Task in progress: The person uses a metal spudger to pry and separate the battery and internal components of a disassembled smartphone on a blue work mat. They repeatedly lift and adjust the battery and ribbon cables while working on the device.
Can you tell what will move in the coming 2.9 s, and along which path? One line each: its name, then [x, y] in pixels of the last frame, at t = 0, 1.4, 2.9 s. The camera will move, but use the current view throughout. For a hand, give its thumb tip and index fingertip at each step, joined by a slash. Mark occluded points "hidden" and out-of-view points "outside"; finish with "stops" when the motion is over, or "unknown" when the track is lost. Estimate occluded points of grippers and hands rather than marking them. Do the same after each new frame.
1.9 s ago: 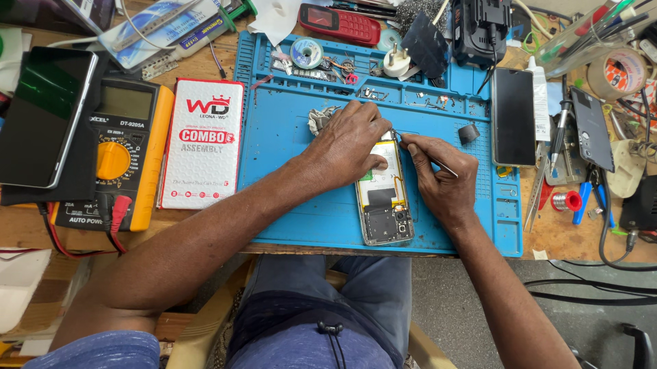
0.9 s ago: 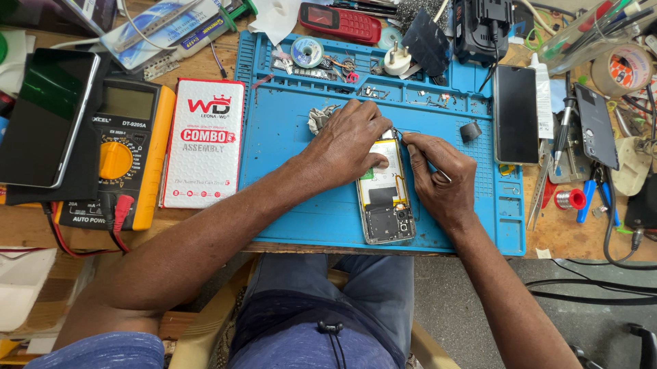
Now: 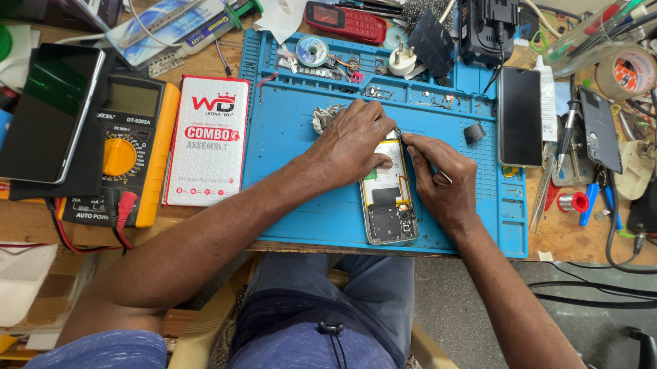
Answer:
thin metal spudger: [428, 161] [433, 159] [468, 152]
left hand: [389, 171]/[390, 131] [390, 171]/[392, 131] [399, 136]/[401, 127]
right hand: [409, 149]/[406, 138] [417, 148]/[412, 138] [452, 138]/[444, 128]

